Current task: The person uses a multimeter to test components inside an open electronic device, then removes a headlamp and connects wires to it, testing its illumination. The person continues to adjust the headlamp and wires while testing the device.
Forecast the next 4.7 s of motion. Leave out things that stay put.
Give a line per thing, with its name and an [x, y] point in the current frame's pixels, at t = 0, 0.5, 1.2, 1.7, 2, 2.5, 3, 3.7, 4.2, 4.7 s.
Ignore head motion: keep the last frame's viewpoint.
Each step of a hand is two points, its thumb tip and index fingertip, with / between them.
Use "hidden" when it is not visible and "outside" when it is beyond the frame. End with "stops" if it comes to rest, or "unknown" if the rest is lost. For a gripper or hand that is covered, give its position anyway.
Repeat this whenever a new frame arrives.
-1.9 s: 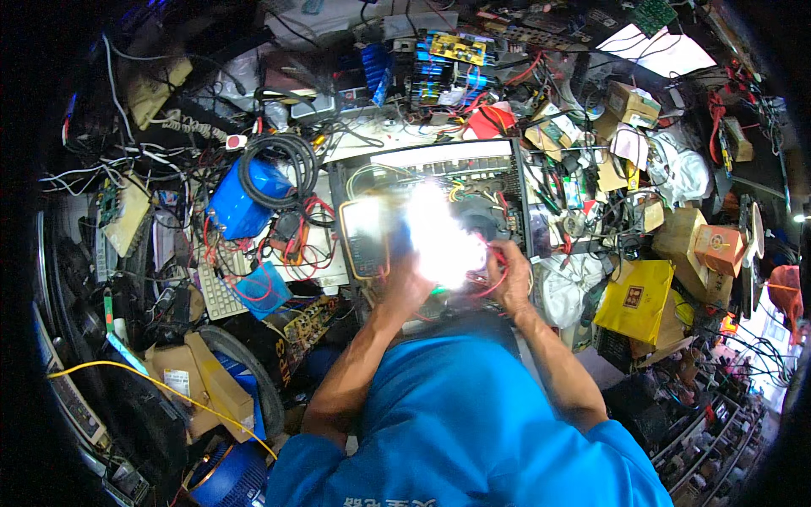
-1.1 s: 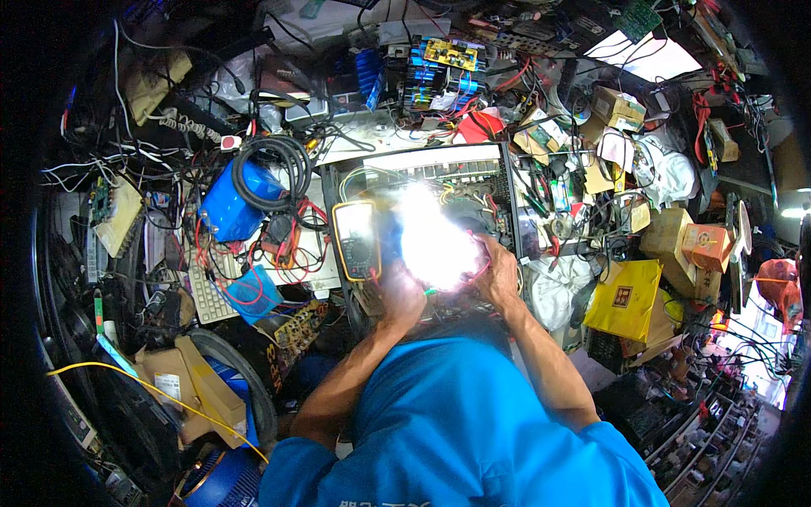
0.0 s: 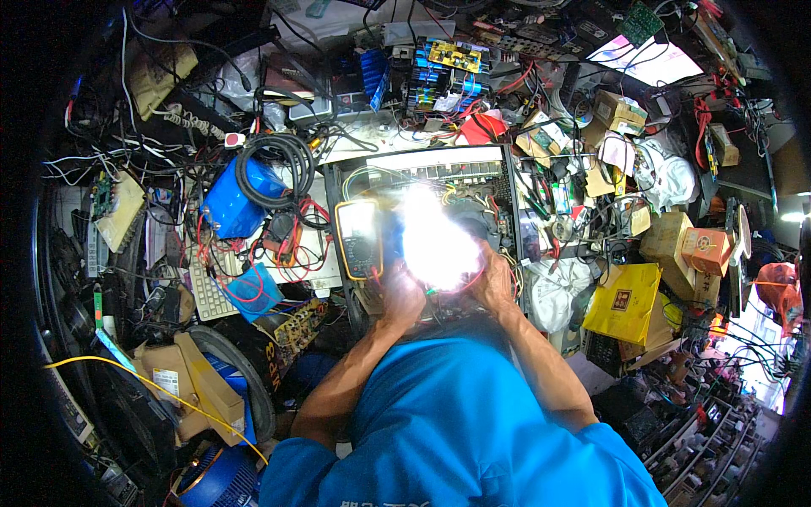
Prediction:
red multimeter probe: [480, 247] [480, 243] [483, 249] [458, 229] [444, 217] [422, 200] stops
left hand: [419, 274]/[420, 265] [420, 270]/[419, 262] [419, 271]/[416, 260] [411, 247]/[404, 240] [420, 225]/[413, 221] [417, 215]/[415, 210] [418, 210]/[414, 205] [418, 208]/[416, 202] [415, 211]/[413, 209] [415, 211]/[411, 210]
right hand: [469, 255]/[470, 243] [478, 251]/[480, 240] [477, 254]/[481, 243] [448, 219]/[449, 214] [431, 204]/[433, 204] [424, 203]/[425, 200] stops

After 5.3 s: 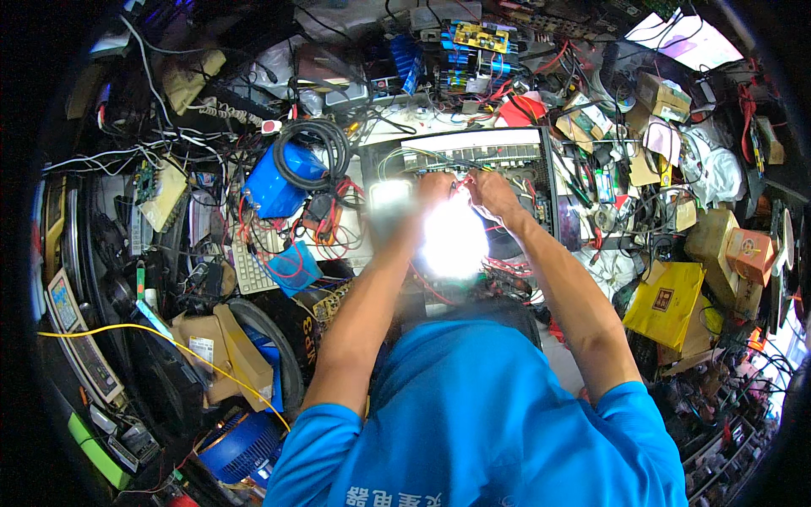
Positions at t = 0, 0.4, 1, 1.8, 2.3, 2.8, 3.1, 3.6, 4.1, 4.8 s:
left hand: [455, 189]/[453, 189] [455, 198]/[454, 197] [451, 199]/[453, 192] [460, 209]/[456, 211] [458, 225]/[452, 220] [462, 223]/[457, 208] [460, 219]/[458, 206] [460, 225]/[454, 208] [459, 226]/[453, 204] [456, 224]/[458, 215]

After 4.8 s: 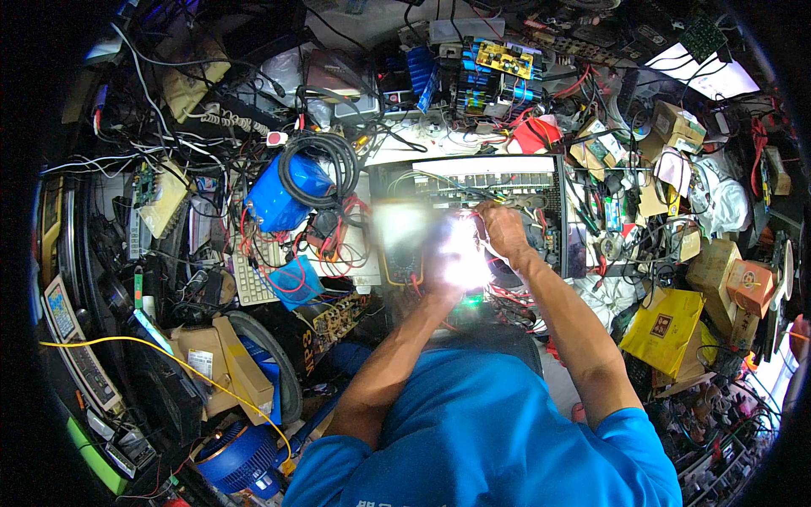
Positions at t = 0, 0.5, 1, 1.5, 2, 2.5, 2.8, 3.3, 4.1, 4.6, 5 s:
left hand: [463, 248]/[465, 238] [465, 247]/[461, 239] [464, 245]/[466, 235] [468, 247]/[465, 241] [470, 244]/[469, 240] [468, 245]/[468, 237] [467, 243]/[469, 236] [473, 247]/[473, 238] [464, 227]/[469, 224] [463, 227]/[466, 218] [471, 229]/[469, 227]

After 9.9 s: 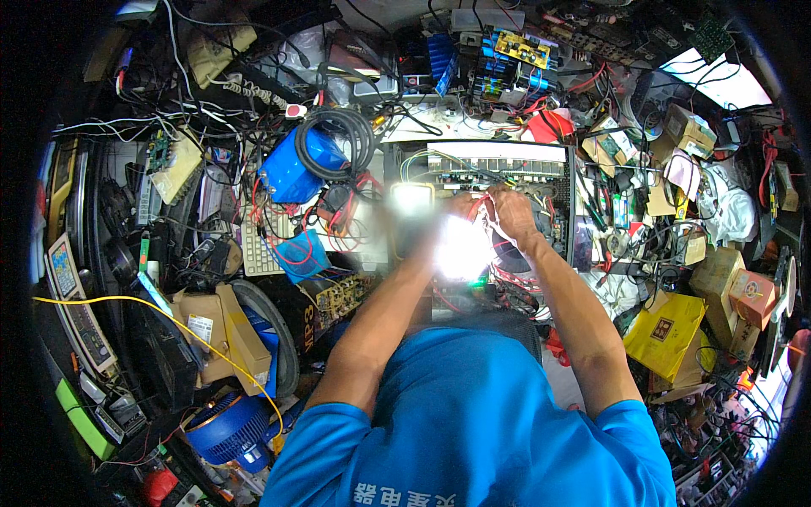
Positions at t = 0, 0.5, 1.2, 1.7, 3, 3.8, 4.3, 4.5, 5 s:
black headlamp with strap: [465, 253] [465, 253] [465, 253] [465, 253] [465, 253] [465, 253] [465, 253] [465, 253] [486, 268]
red multimeter probe: [488, 199] [495, 197] [558, 292] [726, 408] [539, 235] [527, 218] [599, 415] [561, 399] [540, 343]
black multimeter probe: [478, 199] hidden hidden hidden [530, 242] [527, 248] [519, 256] [515, 259] [506, 266]
left hand: [479, 218]/[479, 209] [466, 198]/[468, 189] [519, 358]/[540, 356] [428, 354]/[437, 354] [443, 326]/[445, 328] [435, 296]/[436, 296] [415, 286]/[414, 285] [405, 319]/[410, 310] [391, 310]/[390, 302]
right hand: [485, 201]/[490, 198] [491, 197]/[492, 195] [549, 333]/[557, 321] [683, 473]/[705, 438] [527, 267]/[517, 249] [518, 247]/[516, 228] [592, 451]/[604, 434] [557, 429]/[575, 410] [466, 289]/[493, 268]

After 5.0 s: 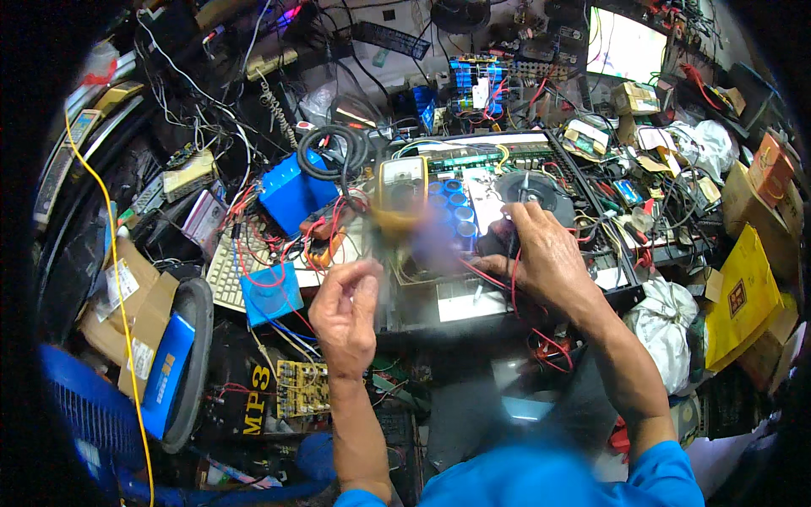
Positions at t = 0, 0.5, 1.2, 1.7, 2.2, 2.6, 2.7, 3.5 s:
black headlamp with strap: [504, 241] [509, 257] [704, 319] [606, 176] [478, 162] [483, 162] [486, 165] [489, 168]
red multimeter probe: [621, 258] [539, 213] [738, 272] [613, 194] [520, 159] [521, 159] [527, 159] hidden
black multimeter probe: [525, 196] [533, 214] [766, 284] hidden hidden hidden hidden [510, 138]
left hand: [371, 279]/[370, 266] [399, 301]/[401, 291] [402, 288]/[402, 281] [396, 298]/[400, 290] [349, 228]/[351, 220] [355, 252]/[355, 243] [357, 256]/[358, 245] [345, 259]/[346, 253]
right hand: [484, 265]/[512, 217] [514, 247]/[521, 230] [754, 326]/[756, 295] [632, 126]/[622, 132] [488, 136]/[494, 136] [490, 137]/[499, 134] [496, 141]/[503, 134] [489, 180]/[493, 149]

